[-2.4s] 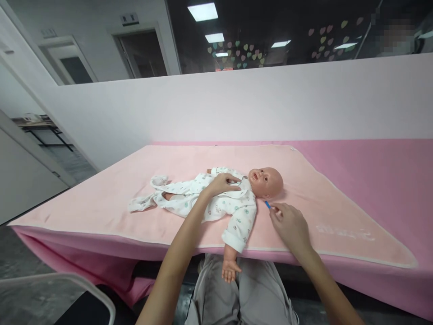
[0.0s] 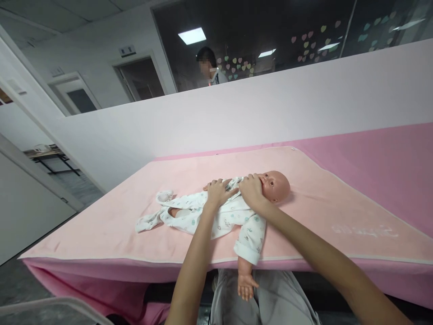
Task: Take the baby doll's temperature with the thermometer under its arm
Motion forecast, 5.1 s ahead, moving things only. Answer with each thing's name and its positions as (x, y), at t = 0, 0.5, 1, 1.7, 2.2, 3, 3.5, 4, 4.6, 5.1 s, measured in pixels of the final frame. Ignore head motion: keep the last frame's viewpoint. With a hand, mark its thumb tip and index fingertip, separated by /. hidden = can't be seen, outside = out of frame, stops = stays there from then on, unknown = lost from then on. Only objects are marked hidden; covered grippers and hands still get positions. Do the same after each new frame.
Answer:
right hand: (241, 185)/(243, 187) (271, 168)/(266, 172) (285, 163)/(290, 153) (278, 170)/(264, 176) (272, 174)/(270, 167) (282, 169)/(279, 160) (276, 169)/(272, 169) (274, 174)/(272, 168) (279, 168)/(271, 172) (276, 172)/(273, 169)

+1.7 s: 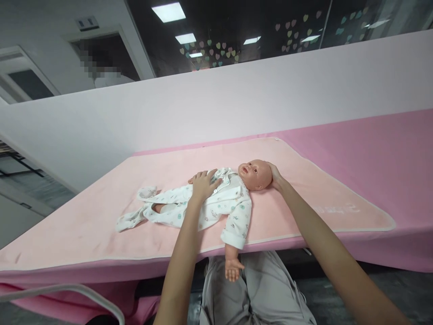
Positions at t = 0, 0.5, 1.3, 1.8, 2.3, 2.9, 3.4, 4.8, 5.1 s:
left hand: (221, 179)/(217, 170) (221, 179)/(217, 170) (221, 179)/(217, 170) (221, 179)/(217, 170) (220, 179)/(217, 170) (221, 179)/(217, 170) (220, 179)/(217, 170) (222, 190)/(221, 182) unknown
right hand: (263, 160)/(249, 167) (257, 164)/(255, 157) (266, 158)/(263, 151) (260, 159)/(257, 160) (258, 164)/(257, 158) (263, 158)/(256, 162) (261, 162)/(258, 159) (268, 158)/(259, 161) (234, 177)/(231, 179)

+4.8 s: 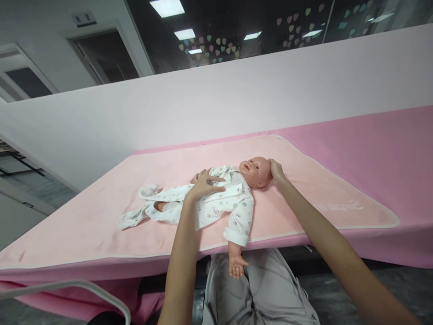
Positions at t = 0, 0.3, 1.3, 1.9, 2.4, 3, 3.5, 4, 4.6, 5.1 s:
glass thermometer with blue tip: hidden hidden (233, 152) (219, 167) (226, 175) (222, 217) (260, 200) (266, 205) stops
right hand: (270, 155)/(261, 159) (237, 175)/(233, 177) (259, 149)/(253, 148) (241, 160)/(238, 159) (227, 159)/(221, 171) (238, 201)/(241, 209) (266, 200)/(265, 199) (268, 198)/(255, 197) (233, 183)/(224, 181) (234, 180)/(226, 179)

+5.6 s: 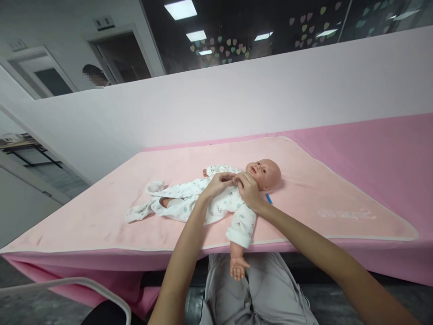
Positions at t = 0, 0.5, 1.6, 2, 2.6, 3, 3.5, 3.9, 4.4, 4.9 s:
left hand: (237, 182)/(240, 177) (236, 179)/(237, 177) (235, 179)/(234, 176) (236, 179)/(235, 176) (226, 174)/(226, 169) (226, 193)/(228, 179) (224, 187)/(227, 181) (224, 187)/(227, 179) (222, 187)/(224, 175) (222, 184)/(223, 176)
right hand: (239, 180)/(232, 181) (240, 178)/(233, 177) (238, 182)/(232, 181) (237, 183)/(232, 179) (239, 183)/(232, 175) (226, 184)/(221, 184) (227, 182)/(221, 181) (227, 182)/(222, 176) (227, 181)/(222, 177) (224, 187)/(218, 180)

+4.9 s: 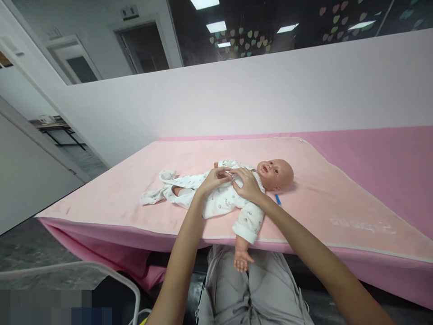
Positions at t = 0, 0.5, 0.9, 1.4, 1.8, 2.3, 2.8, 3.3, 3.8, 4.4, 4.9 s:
left hand: (233, 178)/(234, 171) (219, 169)/(219, 162) (218, 187)/(221, 181) (218, 188)/(221, 182) (218, 187)/(220, 180) (217, 187)/(219, 179) (218, 187)/(218, 176) (218, 188)/(216, 174) (217, 187)/(213, 170) (215, 187)/(215, 174) (214, 187)/(217, 187)
right hand: (234, 182)/(229, 174) (234, 180)/(228, 174) (219, 185)/(218, 186) stops

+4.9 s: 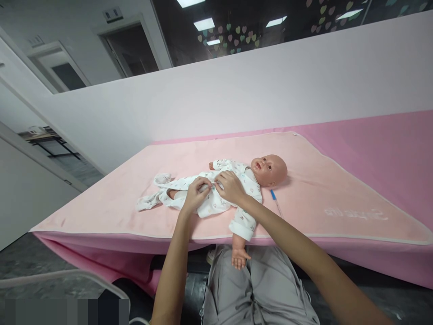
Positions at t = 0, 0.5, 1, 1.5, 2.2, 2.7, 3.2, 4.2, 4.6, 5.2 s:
left hand: (209, 188)/(212, 187) (192, 191)/(194, 191) (183, 190)/(184, 191) (181, 189)/(185, 187) (180, 187)/(182, 188) (192, 191)/(184, 188) (190, 188)/(184, 187) (248, 168)/(246, 170) stops
right hand: (216, 183)/(215, 184) (219, 182)/(216, 183) (219, 182)/(216, 183) (219, 182)/(217, 183) (219, 182)/(217, 183) (219, 182)/(216, 183) (218, 182)/(216, 183) (275, 207)/(279, 203) (275, 209)/(278, 204) (282, 207)/(284, 209)

